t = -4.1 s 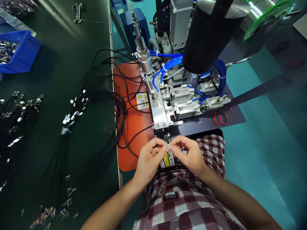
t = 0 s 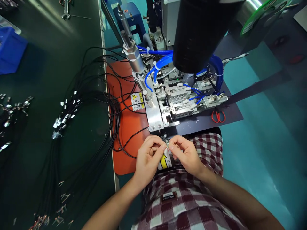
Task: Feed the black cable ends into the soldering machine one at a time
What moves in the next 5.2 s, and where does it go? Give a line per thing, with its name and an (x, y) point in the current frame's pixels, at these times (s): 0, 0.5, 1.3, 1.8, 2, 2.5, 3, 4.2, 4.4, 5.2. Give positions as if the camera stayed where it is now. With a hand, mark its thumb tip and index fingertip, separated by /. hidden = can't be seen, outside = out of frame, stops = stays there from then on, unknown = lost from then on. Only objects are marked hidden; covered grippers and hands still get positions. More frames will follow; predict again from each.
black cable: (123, 149) (120, 144) (120, 143) (120, 144) (120, 144) (119, 145) (115, 146) (119, 149) (120, 149) (123, 148)
left hand: (165, 145)/(165, 147) (157, 143)/(165, 137) stops
right hand: (169, 145)/(171, 150) (167, 134)/(169, 138) (167, 134)/(170, 137) (168, 134)/(169, 138) (168, 134)/(169, 138) (168, 135)/(168, 137) (170, 133)/(170, 136) (169, 139)/(169, 142) (170, 137)/(169, 139) (167, 133)/(169, 136)

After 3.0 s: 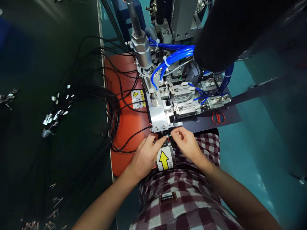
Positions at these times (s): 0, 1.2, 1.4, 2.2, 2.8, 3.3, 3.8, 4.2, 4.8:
black cable: (119, 151) (120, 150) (120, 150) (121, 151) (121, 151) (122, 151) (119, 149) (124, 135) (124, 135)
left hand: (159, 145)/(166, 137) (158, 144)/(165, 137) (159, 144)/(165, 138) (157, 144)/(165, 138) (158, 147)/(165, 138) (157, 145)/(167, 136) (146, 158)/(145, 143) (146, 151)/(142, 135) (99, 160)/(104, 160)
right hand: (172, 133)/(171, 136) (171, 140)/(171, 142) (172, 138)/(171, 140) (170, 133)/(170, 137) (170, 132)/(169, 138) (170, 132)/(171, 137) (173, 132)/(172, 136) (185, 134)/(180, 136) unknown

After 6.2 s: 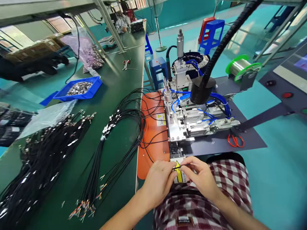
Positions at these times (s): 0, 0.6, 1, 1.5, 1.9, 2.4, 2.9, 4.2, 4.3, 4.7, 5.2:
left hand: (173, 172)/(175, 169) (181, 165)/(185, 168) (179, 162)/(181, 163) (181, 161)/(183, 162) (182, 160)/(184, 161) (182, 161)/(184, 159) (181, 161)/(183, 159) (184, 161)/(183, 164) (184, 162)/(183, 164) (182, 166)/(185, 166) (182, 170)/(185, 169)
right hand: (183, 165)/(184, 165) (185, 161)/(185, 163) (185, 160)/(185, 159) (186, 156)/(184, 160) (186, 156)/(186, 160) (187, 156)/(186, 160) (183, 162)/(183, 164) (186, 162)/(187, 165) (186, 162)/(187, 166) (187, 166)/(188, 168) (188, 167)/(189, 169)

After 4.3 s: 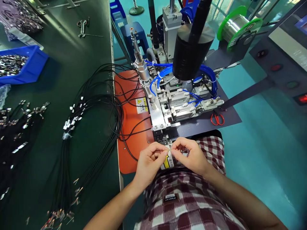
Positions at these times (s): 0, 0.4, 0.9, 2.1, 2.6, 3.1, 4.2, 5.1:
left hand: (169, 150)/(169, 152) (168, 155)/(170, 154) (168, 159)/(171, 157) (165, 148)/(164, 152) (168, 153)/(168, 155) (171, 158)/(170, 160) (167, 150)/(165, 153) (166, 149)/(165, 152)

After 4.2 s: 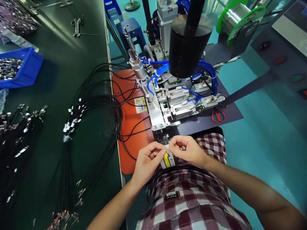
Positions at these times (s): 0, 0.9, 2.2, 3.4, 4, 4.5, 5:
left hand: (167, 150)/(166, 152) (166, 149)/(165, 152) (168, 152)/(169, 152) (169, 153)/(169, 153) (165, 141)/(164, 146) stops
right hand: (170, 148)/(172, 152) (167, 149)/(169, 150) (171, 148)/(173, 152) (169, 147)/(173, 151) (169, 139)/(168, 141) (167, 138)/(169, 142) (165, 140)/(167, 143)

